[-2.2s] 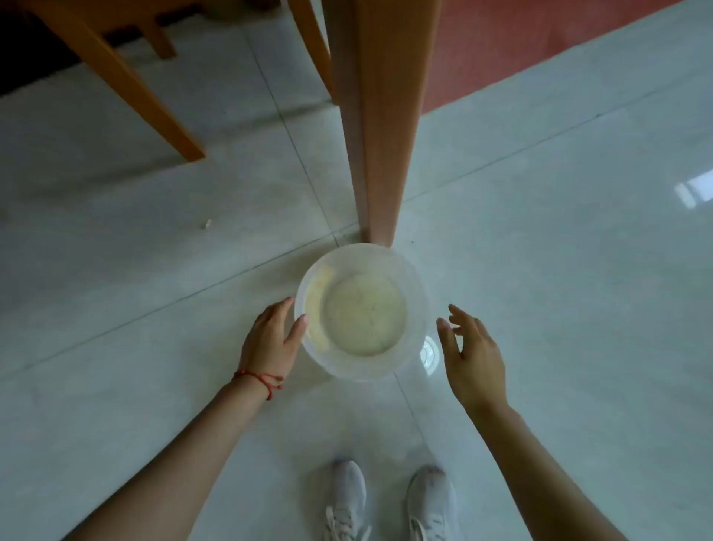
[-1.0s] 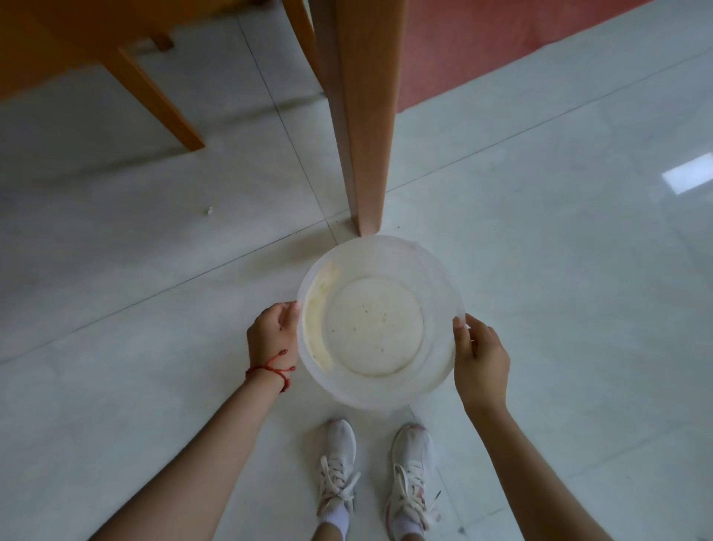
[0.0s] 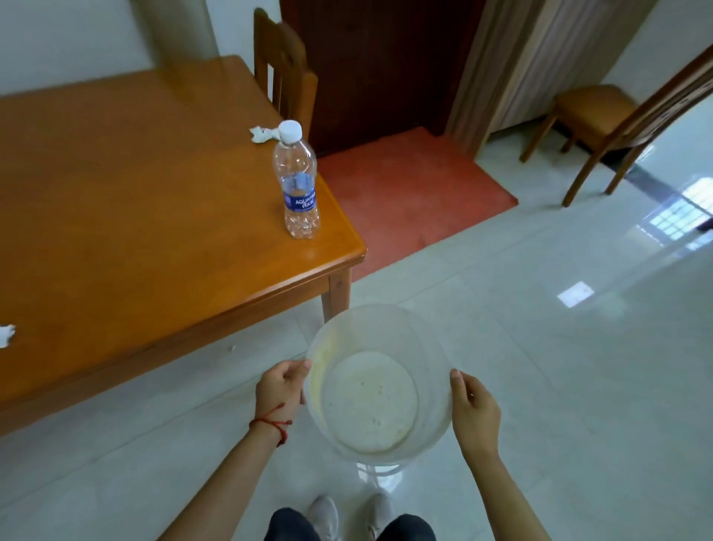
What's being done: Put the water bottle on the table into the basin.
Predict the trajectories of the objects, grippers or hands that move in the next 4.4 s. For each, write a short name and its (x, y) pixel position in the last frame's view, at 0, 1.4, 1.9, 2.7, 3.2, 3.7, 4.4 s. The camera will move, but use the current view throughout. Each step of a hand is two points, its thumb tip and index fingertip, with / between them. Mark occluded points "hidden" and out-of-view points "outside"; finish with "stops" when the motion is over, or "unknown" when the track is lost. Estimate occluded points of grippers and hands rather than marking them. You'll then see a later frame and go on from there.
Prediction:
translucent plastic basin: (378, 385) (387, 322) (360, 322) (356, 311) (358, 306) (357, 316) (390, 324)
clear water bottle with blue label: (297, 186) (297, 186) (297, 186) (297, 186) (297, 176) (342, 289) (382, 328)
left hand: (309, 357)/(311, 368) (309, 336)/(317, 353) (286, 340)/(296, 355) (283, 341)/(300, 356) (289, 331)/(303, 357) (287, 342)/(305, 358) (322, 337)/(335, 350)
right hand: (457, 371)/(444, 370) (437, 271)/(434, 288) (408, 270)/(403, 284) (313, 165)/(320, 140) (284, 162)/(293, 130) (313, 251)/(320, 234) (404, 265)/(400, 246)

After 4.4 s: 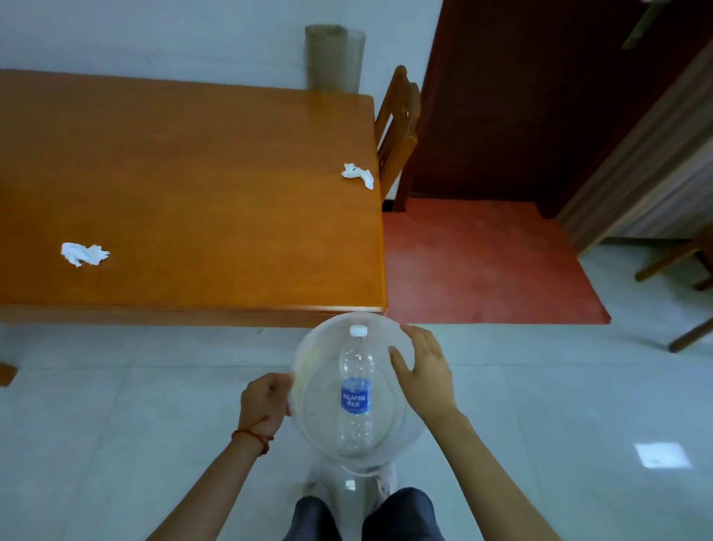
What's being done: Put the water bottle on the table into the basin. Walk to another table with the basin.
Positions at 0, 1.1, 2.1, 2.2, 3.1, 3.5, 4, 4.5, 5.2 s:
translucent plastic basin: (356, 393) (587, 491) (549, 265) (546, 250) (492, 170) (481, 158) (475, 172) (457, 192) (433, 207)
clear water bottle with blue label: (356, 390) (563, 481) (535, 274) (533, 260) (484, 182) (473, 171) (467, 186) (449, 205) (426, 220)
left hand: (293, 373)/(298, 391) (515, 430)/(515, 453) (507, 238)/(495, 258) (507, 223)/(495, 245) (459, 182)/(449, 196) (450, 165)/(460, 166) (466, 188)/(472, 194) (456, 214)/(462, 219) (429, 239)/(437, 241)
right hand: (392, 345)/(401, 325) (692, 515)/(662, 505) (608, 267)/(595, 265) (600, 253)/(589, 257) (530, 152)/(525, 147) (500, 139)/(492, 142) (473, 146)/(465, 150) (447, 162)/(440, 167) (427, 171)/(418, 176)

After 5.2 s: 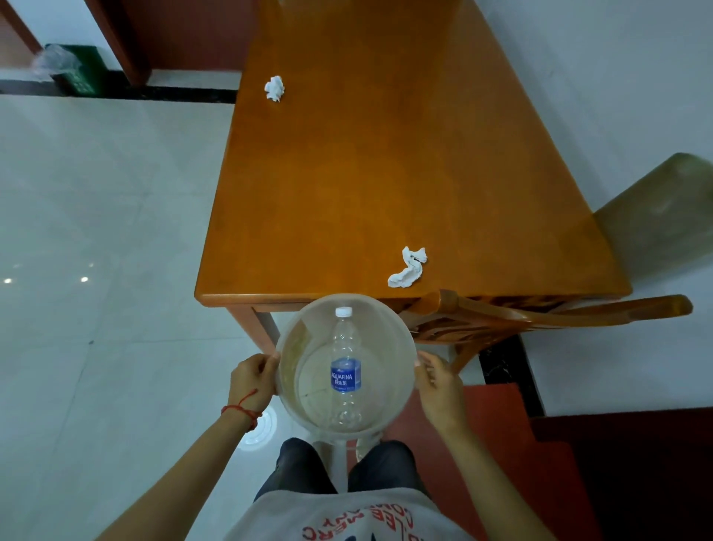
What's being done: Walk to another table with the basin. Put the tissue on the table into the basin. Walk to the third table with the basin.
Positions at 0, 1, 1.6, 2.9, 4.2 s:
translucent plastic basin: (345, 367) (325, 364) (326, 364) (294, 401) outside
clear water bottle with blue label: (345, 369) (322, 362) (324, 360) (293, 402) outside
elongated crumpled white tissue: (409, 267) (409, 267) (395, 262) (290, 451) outside
left hand: (276, 349)/(283, 368) (252, 351)/(258, 365) (252, 353)/(259, 362) (213, 447)/(233, 456) outside
right hand: (418, 360)/(415, 350) (390, 259)/(404, 245) (392, 267)/(397, 250) (343, 341)/(338, 327) outside

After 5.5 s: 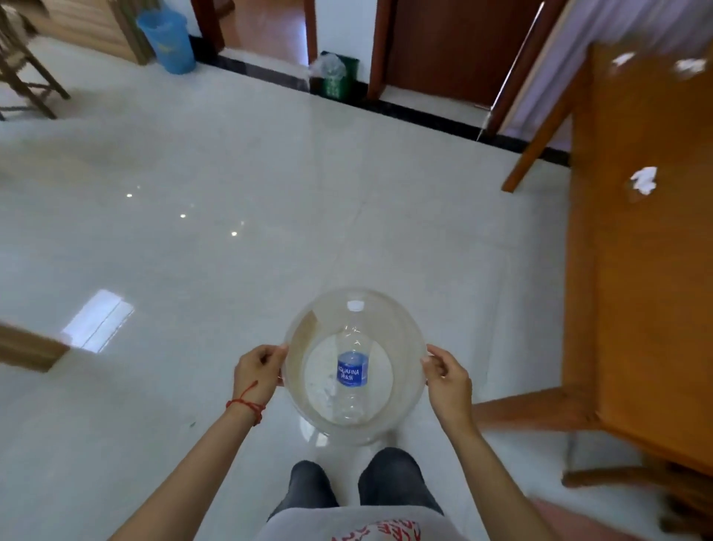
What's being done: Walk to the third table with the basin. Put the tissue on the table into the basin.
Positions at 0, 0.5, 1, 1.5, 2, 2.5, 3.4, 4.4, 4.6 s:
translucent plastic basin: (354, 366) (433, 258) (461, 188) (480, 134) (518, 122) (538, 128) (544, 145) (543, 150) (542, 151)
clear water bottle with blue label: (352, 364) (432, 258) (459, 189) (477, 134) (516, 121) (536, 127) (545, 144) stops
elongated crumpled white tissue: (329, 394) (410, 273) (437, 198) (455, 139) (494, 121) (517, 119) (530, 133) (528, 138) (527, 139)
crumpled white tissue: (644, 180) (644, 180) (644, 180) (644, 180) (644, 180) (644, 180) (644, 180) (639, 168) (623, 149)
left hand: (286, 343)/(291, 356) (379, 234)/(382, 246) (418, 162)/(416, 176) (445, 109)/(442, 121) (491, 94)/(488, 103) (528, 101)/(524, 102) (550, 121)/(546, 121) (550, 122)/(538, 127) (547, 121)/(535, 126)
right hand: (426, 356)/(424, 345) (495, 257)/(492, 252) (516, 190)/(513, 191) (526, 144)/(525, 145) (558, 138)/(557, 140) (564, 154)/(565, 160) (574, 174)/(577, 184) (635, 167)/(640, 177) (616, 150)/(624, 157)

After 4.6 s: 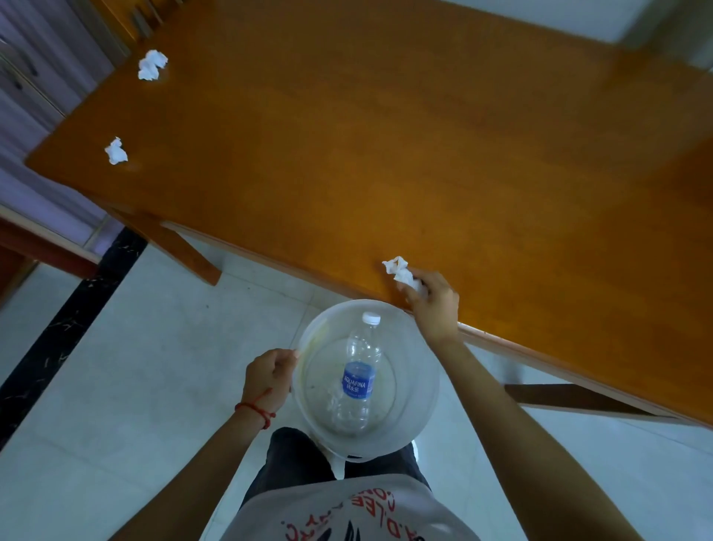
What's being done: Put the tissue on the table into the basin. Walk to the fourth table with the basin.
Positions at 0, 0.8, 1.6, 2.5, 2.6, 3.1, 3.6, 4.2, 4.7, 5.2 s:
translucent plastic basin: (365, 379) (312, 377) (160, 481) outside outside outside outside outside outside outside
clear water bottle with blue label: (359, 374) (310, 375) (155, 482) outside outside outside outside outside outside outside
elongated crumpled white tissue: (333, 399) (299, 414) (158, 539) outside outside outside outside outside outside outside
crumpled white tissue: (401, 272) (342, 391) (191, 465) hidden hidden hidden outside outside outside outside
left hand: (294, 349)/(297, 370) (231, 382)/(245, 398) outside outside outside outside outside outside outside outside
right hand: (401, 283)/(408, 270) (367, 340)/(375, 313) (209, 389)/(204, 380) outside outside outside outside outside/(10, 245) (53, 227)/(73, 224) (83, 140)/(111, 132)

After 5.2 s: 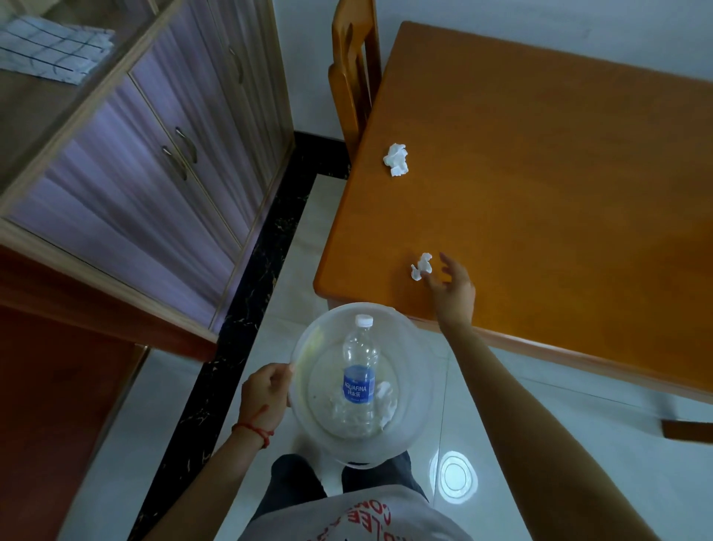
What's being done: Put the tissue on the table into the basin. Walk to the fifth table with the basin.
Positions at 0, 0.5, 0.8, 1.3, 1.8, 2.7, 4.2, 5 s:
translucent plastic basin: (362, 385) (364, 384) (363, 386) (332, 403) (247, 426) (200, 291) (284, 157) (298, 160)
clear water bottle with blue label: (359, 378) (360, 377) (361, 381) (326, 400) (245, 423) (198, 291) (282, 157) (297, 159)
elongated crumpled white tissue: (338, 408) (341, 408) (341, 413) (304, 441) (230, 466) (171, 328) (248, 166) (263, 168)
crumpled white tissue: (385, 400) (386, 400) (387, 402) (337, 418) (281, 435) (228, 304) (290, 177) (304, 180)
small crumpled white tissue: (422, 267) (419, 273) (399, 302) hidden hidden (177, 309) (261, 162) (276, 163)
left hand: (295, 364)/(297, 375) (292, 365)/(297, 377) (293, 371)/(299, 380) (254, 400)/(264, 411) (159, 441)/(167, 460) (119, 285)/(128, 303) (246, 126)/(244, 137) (256, 126)/(249, 142)
right hand: (424, 268)/(440, 253) (426, 263)/(422, 259) (395, 301)/(394, 296) (337, 388)/(342, 358) (326, 382)/(331, 366) (273, 263)/(274, 260) (337, 166)/(339, 168) (387, 136)/(407, 136)

